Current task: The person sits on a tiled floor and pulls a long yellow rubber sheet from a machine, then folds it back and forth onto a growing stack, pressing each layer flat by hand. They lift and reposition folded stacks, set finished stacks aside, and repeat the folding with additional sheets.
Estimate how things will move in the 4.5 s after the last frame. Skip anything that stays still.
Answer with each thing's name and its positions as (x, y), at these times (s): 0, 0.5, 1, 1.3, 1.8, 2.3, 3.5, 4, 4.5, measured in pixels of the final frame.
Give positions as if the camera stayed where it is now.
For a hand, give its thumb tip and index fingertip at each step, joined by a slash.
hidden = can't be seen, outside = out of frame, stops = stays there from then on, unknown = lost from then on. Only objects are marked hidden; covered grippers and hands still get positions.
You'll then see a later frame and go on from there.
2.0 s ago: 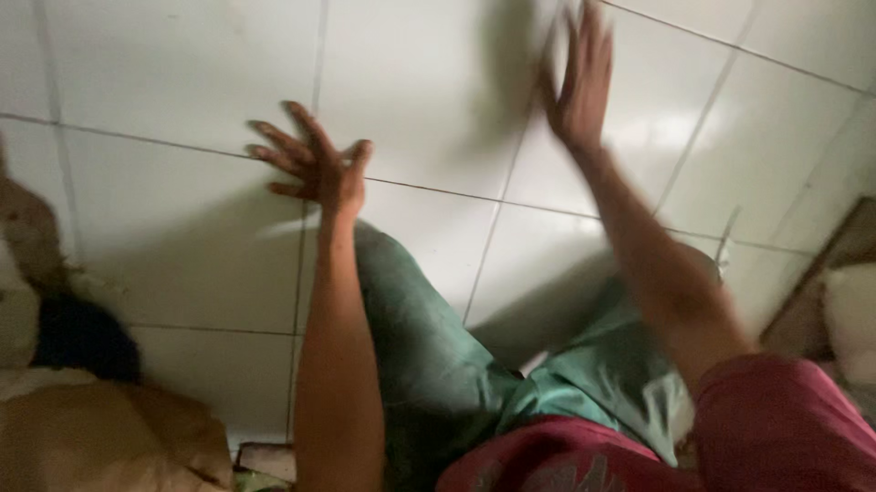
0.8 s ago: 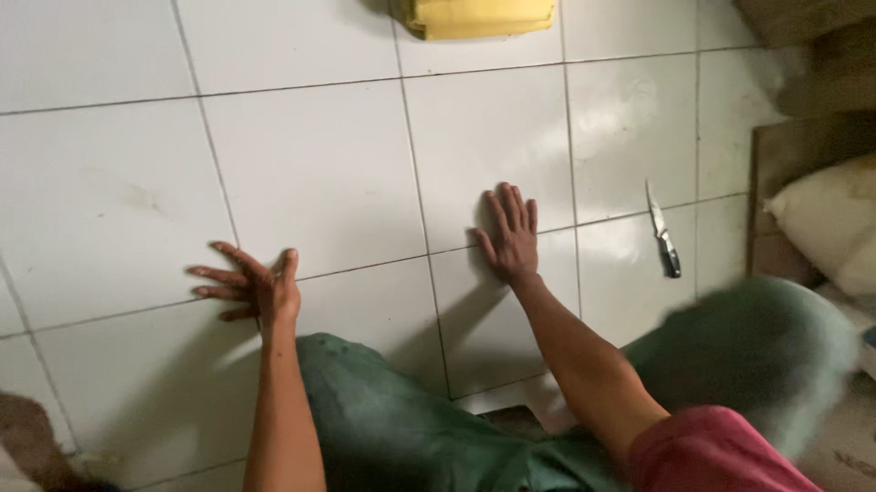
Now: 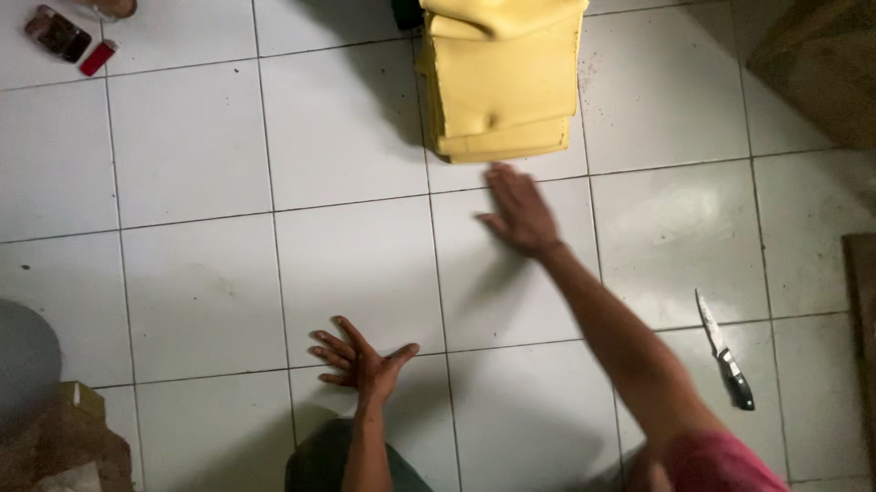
long yellow sheet: (502, 75) (502, 75) (502, 75) (502, 75) (502, 75) (487, 18) (514, 181) (501, 211) (502, 211)
left hand: (419, 346)/(333, 321) (409, 353)/(322, 327) (410, 345)/(325, 318) (409, 339)/(325, 313) (414, 342)/(332, 319) (416, 324)/(338, 303) (444, 303)/(494, 278) (485, 367)/(492, 351) (505, 376)/(503, 356)
right hand: (477, 216)/(486, 169) (583, 146)/(575, 145) (496, 320)/(487, 293) (501, 315)/(499, 267) outside outside (566, 328)/(549, 311) (538, 356)/(529, 333) (546, 375)/(537, 350)

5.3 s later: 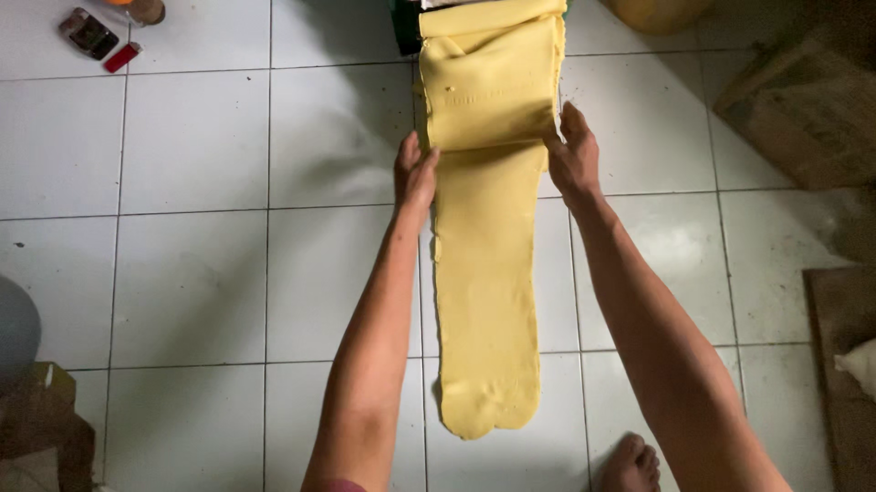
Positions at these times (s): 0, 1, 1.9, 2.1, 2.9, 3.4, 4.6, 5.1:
long yellow sheet: (489, 212) (490, 207) (493, 208) (492, 198) (514, 196) (515, 194) (529, 191) (565, 195)
left hand: (440, 146)/(417, 127) (458, 88)/(460, 90) (459, 83)/(473, 73) (468, 103)/(475, 86) (493, 245)/(497, 240) (512, 281)/(505, 272) (526, 292)/(532, 308) (532, 300)/(538, 313)
right hand: (546, 126)/(564, 95) (550, 78)/(537, 75) (564, 76)/(544, 69) (581, 82)/(547, 75) (558, 240)/(535, 236) (557, 282)/(543, 258) (565, 263)/(541, 271) (562, 196)/(546, 168)

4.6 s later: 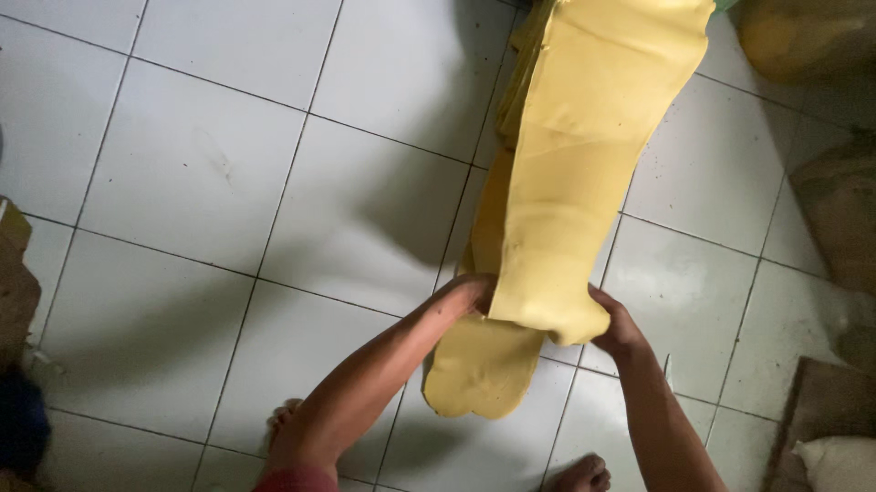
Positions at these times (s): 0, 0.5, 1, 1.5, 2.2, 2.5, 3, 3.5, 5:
long yellow sheet: (568, 191) (583, 214) (570, 210) (560, 216) (517, 264) (525, 308) (527, 326) (537, 303) (566, 225)
left hand: (540, 292)/(537, 309) (541, 300)/(539, 314) (545, 281)/(545, 294) (575, 295)/(574, 307) (490, 333)/(489, 338) (469, 350)/(480, 359) (465, 344)/(463, 332) (460, 321)/(452, 315) (477, 363)/(483, 329)
right hand: (591, 277)/(560, 277) (646, 216)/(634, 180) (653, 253)/(618, 229) (618, 189)/(596, 172) (549, 323)/(519, 302) (538, 322)/(508, 308) (527, 368)/(512, 364) (525, 361)/(520, 369) (507, 383)/(528, 346)

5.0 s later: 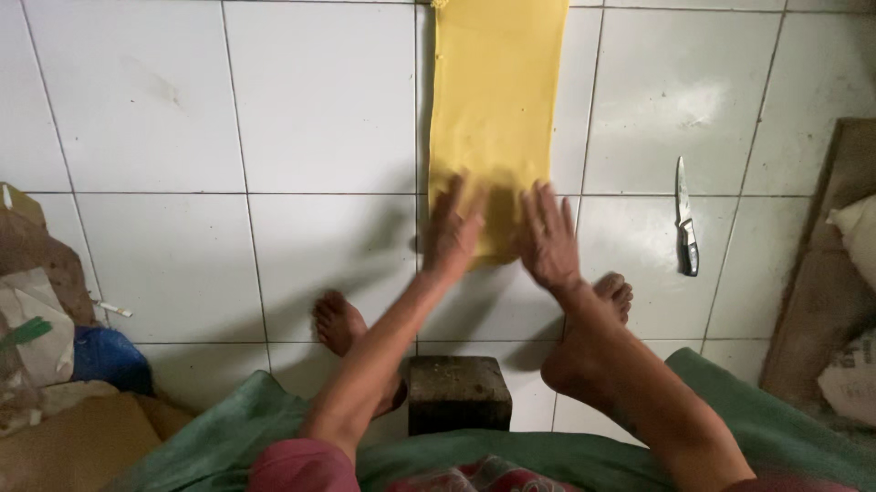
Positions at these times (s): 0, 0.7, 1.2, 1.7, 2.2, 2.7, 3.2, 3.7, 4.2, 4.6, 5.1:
long yellow sheet: (494, 126) (494, 126) (494, 126) (494, 126) (494, 126) (509, 4) (499, 35) stops
crumpled yellow scrap: (439, 3) (439, 3) outside outside (455, 53) (487, 112) stops
smaller yellow scrap: hidden hidden hidden hidden hidden hidden outside outside (516, 10) (527, 107) (527, 111)
left hand: (480, 222)/(476, 186) (485, 215)/(492, 193) (450, 21)/outside outside (495, 106)/(494, 62) outside outside outside unknown
right hand: (517, 235)/(529, 192) (514, 254)/(514, 210) (510, 104)/(521, 70) (546, 148)/(553, 123) (575, 90)/(591, 68) outside (590, 16)/outside (574, 68)/(609, 28) (574, 64)/(609, 25) (573, 59)/(606, 20) (558, 6)/(563, 4)

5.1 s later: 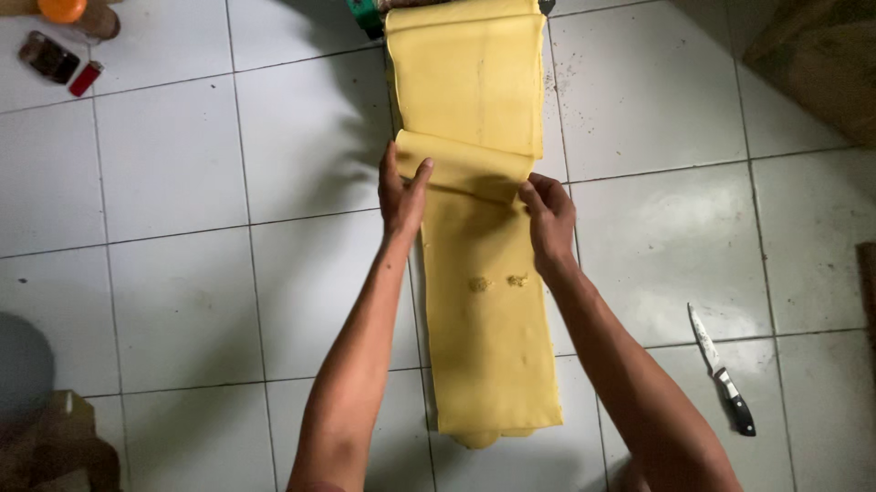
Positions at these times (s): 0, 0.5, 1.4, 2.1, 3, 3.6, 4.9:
long yellow sheet: (479, 221) (479, 219) (493, 182) (477, 203) (474, 194) (480, 200) (493, 211)
left hand: (428, 161)/(392, 143) (430, 161)/(409, 162) (505, 208)/(474, 201) (456, 181)/(445, 187) outside (526, 8)/outside (465, 265)/(462, 260)
right hand: (527, 189)/(534, 183) (498, 184)/(518, 188) (542, 203)/(540, 186) (550, 161)/(550, 150) (496, 27)/(481, 27) (506, 79)/(490, 74) (558, 258)/(554, 260)

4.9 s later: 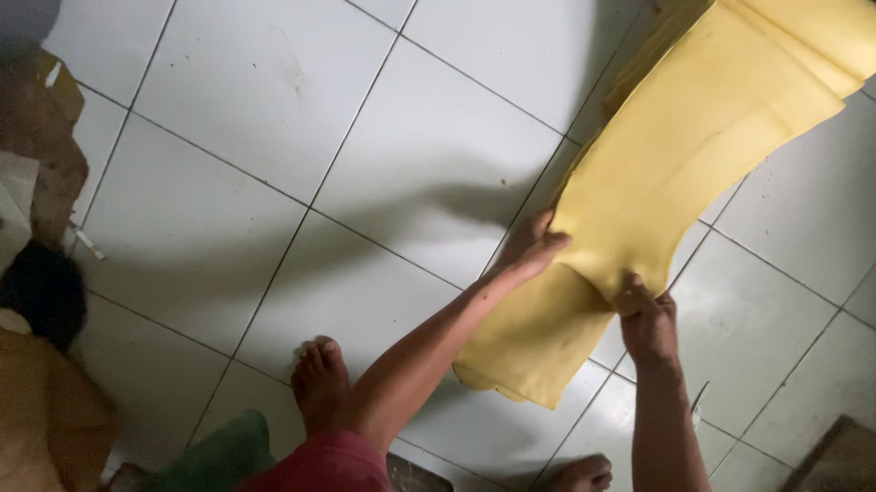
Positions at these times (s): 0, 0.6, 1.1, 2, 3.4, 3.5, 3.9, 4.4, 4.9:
long yellow sheet: (637, 205) (640, 218) (635, 206) (638, 241) (560, 286) (552, 282) (547, 291) (567, 303) (566, 264)
left hand: (575, 234)/(567, 226) (616, 187)/(617, 200) (611, 235)/(611, 248) (554, 313)/(564, 325) (501, 323)/(502, 306) (502, 310)/(499, 301) (500, 315)/(493, 307) (541, 305)/(539, 295) (526, 276)/(513, 266)
right hand: (641, 281)/(634, 279) (659, 280)/(638, 259) (658, 268)/(627, 254) (643, 340)/(616, 310) (570, 344)/(563, 328) (573, 329)/(568, 322) (565, 341)/(564, 344) (601, 329)/(597, 322) (595, 312)/(594, 320)

